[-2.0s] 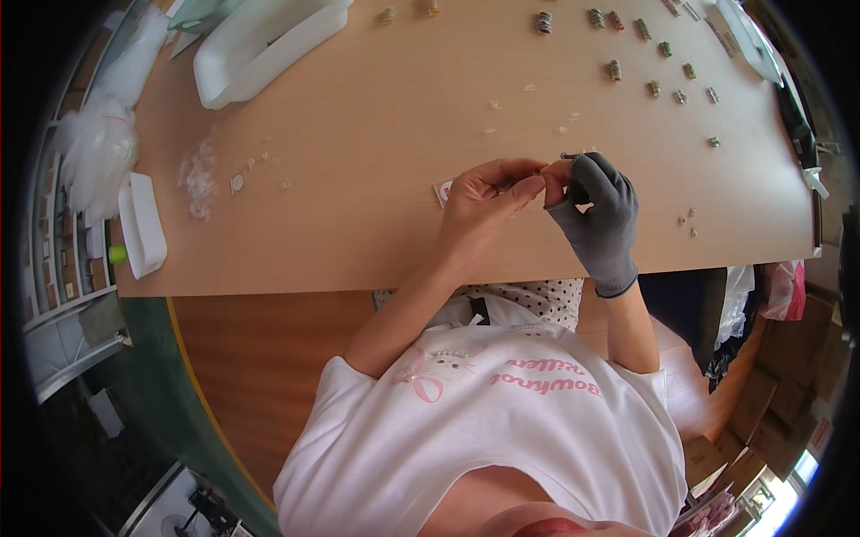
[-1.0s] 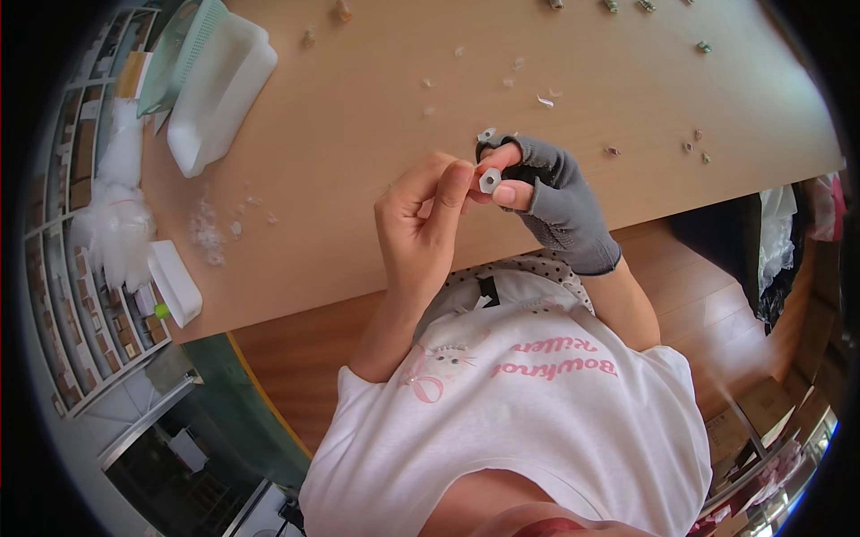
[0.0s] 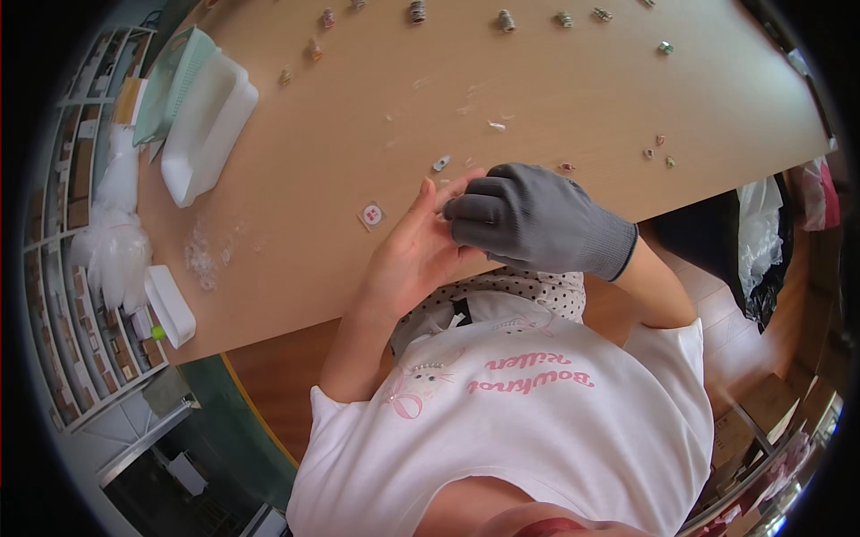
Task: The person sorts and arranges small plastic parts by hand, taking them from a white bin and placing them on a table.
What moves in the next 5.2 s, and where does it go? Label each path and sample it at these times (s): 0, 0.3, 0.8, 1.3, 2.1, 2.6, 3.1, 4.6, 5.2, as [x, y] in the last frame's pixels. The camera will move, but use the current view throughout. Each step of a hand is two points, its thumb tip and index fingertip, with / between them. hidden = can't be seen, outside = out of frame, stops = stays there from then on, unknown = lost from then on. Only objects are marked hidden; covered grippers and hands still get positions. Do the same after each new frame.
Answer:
small gold gem piece: [443, 215] [546, 115] [614, 23] hidden hidden hidden hidden hidden hidden
small green gem piece: [441, 164] [441, 164] [441, 164] [441, 164] [430, 165] [394, 238] [387, 253] [386, 266] [383, 266]
clear square plate with white disc: [371, 215] [371, 215] [371, 215] [374, 215] [345, 211] [345, 211] [345, 211] [393, 262] [380, 264]
left hand: [420, 171]/[485, 173] [449, 172]/[492, 167] [431, 195]/[448, 185] [390, 220]/[373, 191] [397, 213]/[395, 185] [374, 240]/[399, 200] [391, 256]/[394, 240] [399, 278]/[387, 267] [399, 281]/[383, 268]
right hand: [484, 243]/[472, 230] [558, 130]/[555, 114] [616, 31]/[615, 18] [542, 138]/[550, 96] [457, 171]/[449, 158] [429, 237]/[412, 215] [422, 258]/[413, 242] [420, 265]/[427, 254] [416, 266]/[416, 262]

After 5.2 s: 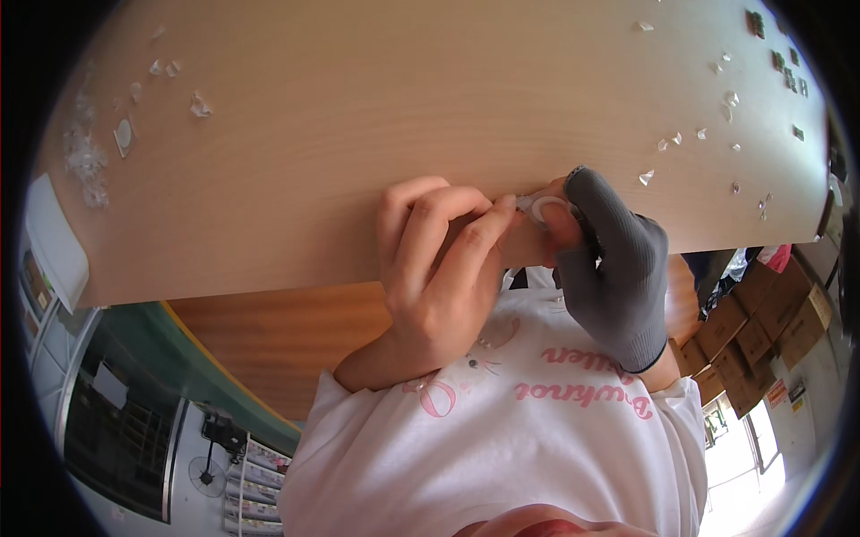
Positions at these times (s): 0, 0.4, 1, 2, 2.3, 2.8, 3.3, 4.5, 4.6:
small green gem piece: [524, 203] [523, 199] [527, 207] [528, 203] [528, 198] [522, 156] [528, 155] stops
clear square plate with white disc: [548, 211] [555, 206] [559, 211] [558, 208] [596, 187] [563, 154] stops
left hand: [503, 214]/[505, 197] [505, 209]/[501, 199] [509, 219]/[508, 202] [509, 214]/[506, 206] [508, 206]/[505, 196] [500, 176]/[509, 165] [517, 184]/[522, 174] [526, 193]/[506, 190] [528, 193]/[510, 189]
right hand: [551, 207]/[559, 203] [560, 208]/[563, 208] [563, 222]/[567, 217] [570, 223]/[564, 210] [582, 202]/[584, 182] [557, 195]/[550, 166] [548, 186]/[554, 186] [562, 203]/[555, 184] [564, 200]/[558, 182]

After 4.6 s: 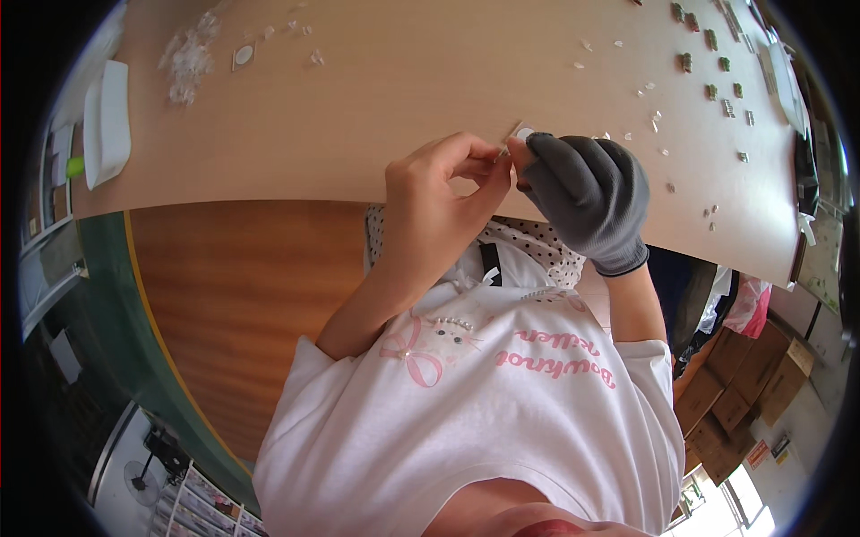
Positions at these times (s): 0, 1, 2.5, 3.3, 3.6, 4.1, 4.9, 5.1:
small green gem piece: [505, 152] [512, 147] [487, 110] [479, 115] [476, 99] [634, 158] [745, 159] [745, 159]
left hand: [502, 161]/[490, 160] [495, 146]/[502, 135] [480, 109]/[495, 96] [464, 108]/[479, 105] [457, 88]/[475, 80] [603, 139]/[608, 127] [600, 176]/[603, 170] [625, 199]/[630, 193]
right hand: [528, 178]/[521, 150] [541, 187]/[535, 168] [527, 162]/[547, 139] [529, 148]/[536, 141] [564, 115]/[578, 109] [612, 178]/[636, 168] [739, 175]/[749, 164] [702, 216]/[709, 206]

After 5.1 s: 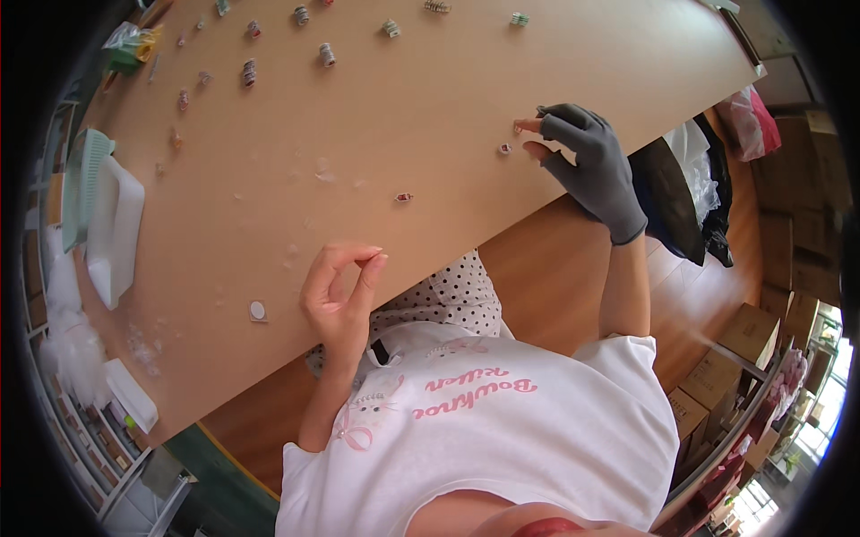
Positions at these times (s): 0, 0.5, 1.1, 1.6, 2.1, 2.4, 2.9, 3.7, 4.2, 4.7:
small round dark red gem piece: [504, 149] [490, 157] [471, 187] [430, 226] [393, 249] [356, 254] [326, 264] [314, 226] [328, 175] [418, 118]
left hand: [375, 258]/[367, 253] [430, 223]/[431, 213] [453, 215]/[452, 183] [437, 238]/[422, 213] [394, 254]/[381, 239] [364, 257]/[341, 248] [343, 266]/[318, 261] [235, 266]/[249, 275] [197, 321]/[188, 310] [195, 325]/[187, 314]
right hand: [526, 143]/[523, 124] [500, 163]/[507, 161] [476, 192]/[480, 181] [442, 231]/[407, 236] [410, 230]/[403, 241] [397, 219]/[396, 227] [353, 259]/[344, 243] [337, 230]/[327, 215] [363, 170]/[354, 158] [436, 121]/[437, 113]

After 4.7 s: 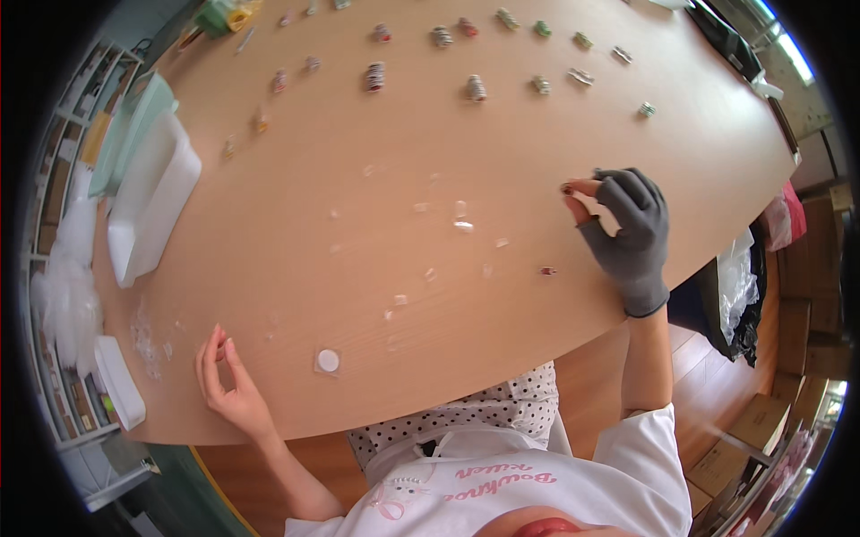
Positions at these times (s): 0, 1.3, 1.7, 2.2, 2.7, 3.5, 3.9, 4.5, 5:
small round dark red gem piece: [567, 189] [486, 101] [471, 96] stops
small oval red gem piece: [548, 271] [548, 271] [548, 271] [548, 271] [531, 267] [326, 333] [357, 349] [368, 376] [357, 345]
left hand: [225, 346]/[218, 331] [233, 335]/[225, 321] [231, 337]/[224, 321] [455, 357]/[463, 345] [487, 319]/[500, 285] [329, 328]/[341, 306] [342, 340]/[347, 318] [359, 382]/[365, 353] [361, 353]/[350, 338]
right hand: [571, 196]/[578, 188] [497, 113]/[500, 101] [531, 138]/[533, 110] [549, 277]/[556, 254] [544, 273]/[554, 264] [462, 298]/[475, 285] [430, 323]/[425, 299] [401, 381]/[384, 360] [406, 362]/[393, 349]

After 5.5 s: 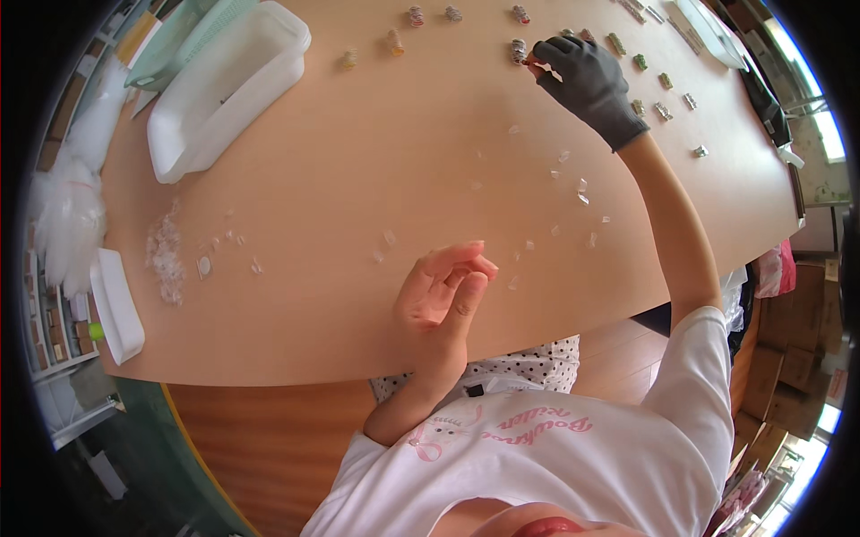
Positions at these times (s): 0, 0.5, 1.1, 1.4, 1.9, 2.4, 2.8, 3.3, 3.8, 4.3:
small pink gem piece: [689, 230] [689, 230] [685, 227] [602, 267] [487, 222] [440, 228] [425, 30] [404, 23] stops
small olive green gem piece: [690, 247] [690, 247] [690, 247] [690, 247] [690, 247] [690, 247] [690, 247] [690, 247] [689, 246] [600, 262]
left hand: [478, 279]/[475, 244] [492, 285]/[491, 269] [573, 295]/[582, 275] [589, 273]/[597, 254] [474, 232]/[473, 200] [441, 241]/[435, 210] [411, 254]/[415, 235] [395, 263]/[401, 251] [551, 311]/[555, 305] [563, 285]/[601, 263]
right hand: [537, 70]/[534, 58] [703, 210]/[706, 204] [678, 229]/[682, 226] [603, 282]/[615, 272] [571, 226]/[566, 213] [477, 234]/[472, 219] [431, 38]/[434, 29] [692, 178]/[695, 170] [683, 251]/[689, 246] [592, 264]/[590, 264]

